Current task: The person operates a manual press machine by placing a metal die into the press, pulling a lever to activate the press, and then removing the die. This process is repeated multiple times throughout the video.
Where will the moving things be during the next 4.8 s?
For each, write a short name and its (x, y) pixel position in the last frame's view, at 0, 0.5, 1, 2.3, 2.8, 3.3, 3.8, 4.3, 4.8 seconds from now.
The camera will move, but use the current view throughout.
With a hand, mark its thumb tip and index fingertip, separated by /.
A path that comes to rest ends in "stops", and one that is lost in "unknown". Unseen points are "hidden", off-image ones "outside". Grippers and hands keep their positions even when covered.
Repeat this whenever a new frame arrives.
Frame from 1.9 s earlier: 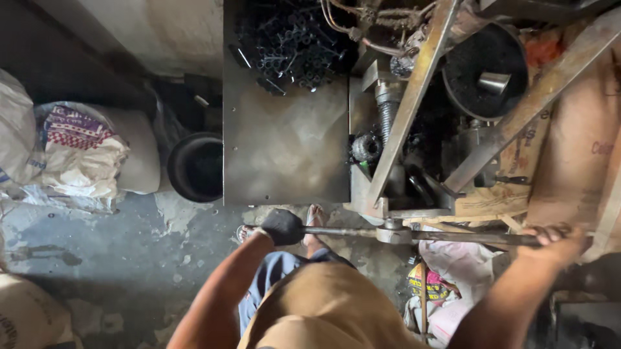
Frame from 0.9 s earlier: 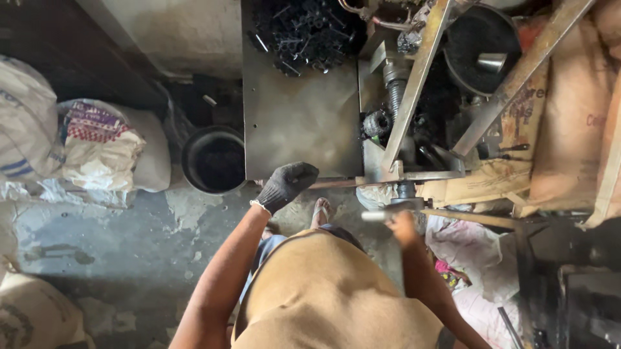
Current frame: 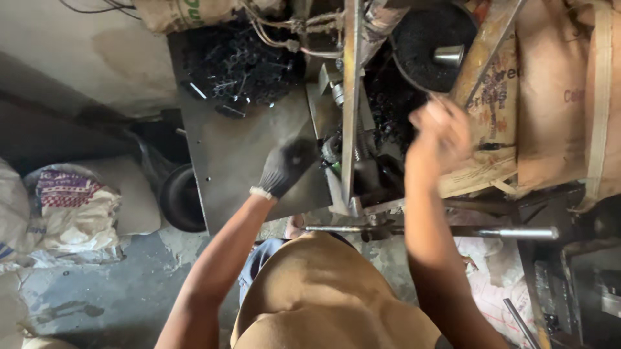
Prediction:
metal die block: (332, 78) (330, 81) (300, 107) (275, 173) (280, 174) (249, 178) (253, 181) (256, 181) (249, 180)
black molded plastic part: hidden hidden hidden hidden hidden (265, 168) (264, 96) hidden hidden
left hand: (312, 158)/(309, 144) (331, 80)/(305, 70) (299, 122)/(275, 100) (286, 188)/(276, 137) (277, 191)/(270, 148) (242, 215)/(200, 166) (245, 215)/(211, 167) (248, 211)/(214, 166) (241, 206)/(216, 163)
right hand: (435, 119)/(435, 113) (358, 85)/(356, 85) (372, 149)/(371, 142) (365, 167)/(369, 166) (370, 172)/(371, 166) (275, 160)/(287, 154) (273, 89)/(275, 94) (294, 178)/(263, 149) (265, 203)/(242, 164)

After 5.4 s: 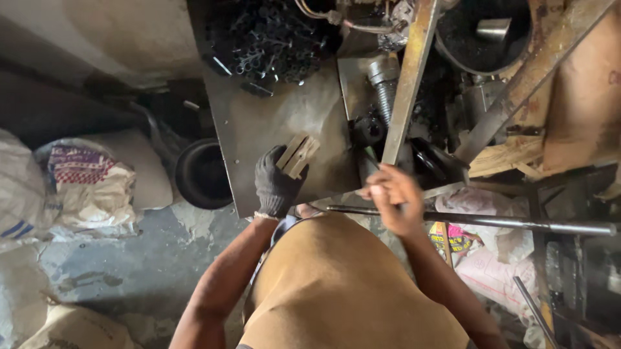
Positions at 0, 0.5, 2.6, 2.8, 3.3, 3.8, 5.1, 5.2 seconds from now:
long steel screw handle bar: (429, 217) (429, 217) (389, 219) (391, 216) (395, 214) (400, 213) (376, 208) (374, 206)
metal die block: (298, 155) (350, 70) (366, 52) stops
left hand: (306, 165)/(285, 145) (351, 90)/(327, 72) (278, 192)/(277, 179) (279, 199)/(281, 186) (335, 234)/(340, 211) (320, 228)/(309, 226) (326, 224)/(322, 224) (325, 225)/(321, 224)
right hand: (376, 184)/(383, 162) (422, 157)/(431, 144) (371, 220)/(361, 213) (352, 242)/(345, 226) (580, 192)/(590, 193) (552, 181)/(553, 176) (530, 147)/(534, 139) (513, 129)/(524, 119)

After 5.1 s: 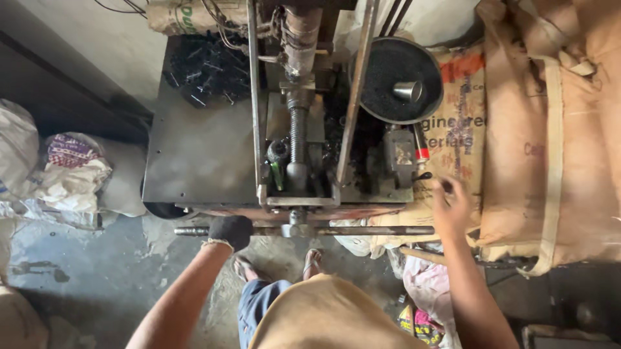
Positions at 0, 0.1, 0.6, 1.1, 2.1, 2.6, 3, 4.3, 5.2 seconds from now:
long steel screw handle bar: (299, 231) (299, 228) (298, 231) (301, 233) (302, 234) (303, 232) (303, 233) (306, 221) (311, 220)
small black switch lever: (423, 176) (423, 167) (403, 139) (408, 137) (412, 136) (413, 136) (416, 138) (419, 170) (428, 173)
left hand: (245, 232)/(243, 233) (245, 233)/(244, 233) (250, 234)/(246, 236) (257, 237)/(251, 238) (258, 236)/(250, 238) (258, 235)/(251, 236) (258, 236)/(250, 237) (261, 226)/(255, 226) (231, 226)/(223, 223)
right hand: (433, 184)/(439, 178) (414, 163)/(422, 154) (401, 136)/(404, 128) (404, 134)/(406, 127) (407, 133)/(409, 126) (409, 132)/(411, 125) (413, 134)/(414, 127) (417, 167)/(427, 163) (431, 173)/(442, 158)

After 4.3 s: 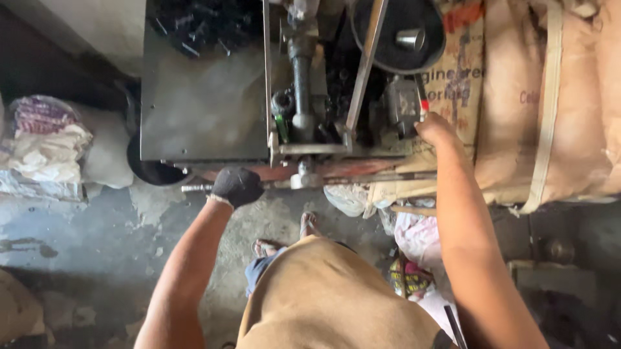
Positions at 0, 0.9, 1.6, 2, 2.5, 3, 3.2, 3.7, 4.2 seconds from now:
long steel screw handle bar: (307, 180) (312, 179) (317, 187) (317, 183) (317, 186) (317, 182) (316, 180) (321, 182) (334, 194)
small black switch lever: (419, 126) (428, 127) (434, 118) stops
left hand: (260, 187)/(254, 187) (228, 189)/(219, 186) (225, 188)/(218, 187) (224, 187)/(218, 186) (222, 188)/(218, 187) (224, 189)/(217, 185) (228, 186)/(219, 186) (232, 189)/(222, 192) (265, 196)/(265, 191)
right hand: (416, 124)/(425, 119) (430, 129)/(441, 114) (324, 33)/(328, 16) (347, 21)/(349, 15) (322, 36)/(324, 22) outside (429, 2)/outside (484, 155)/(459, 162) (529, 177)/(508, 181)

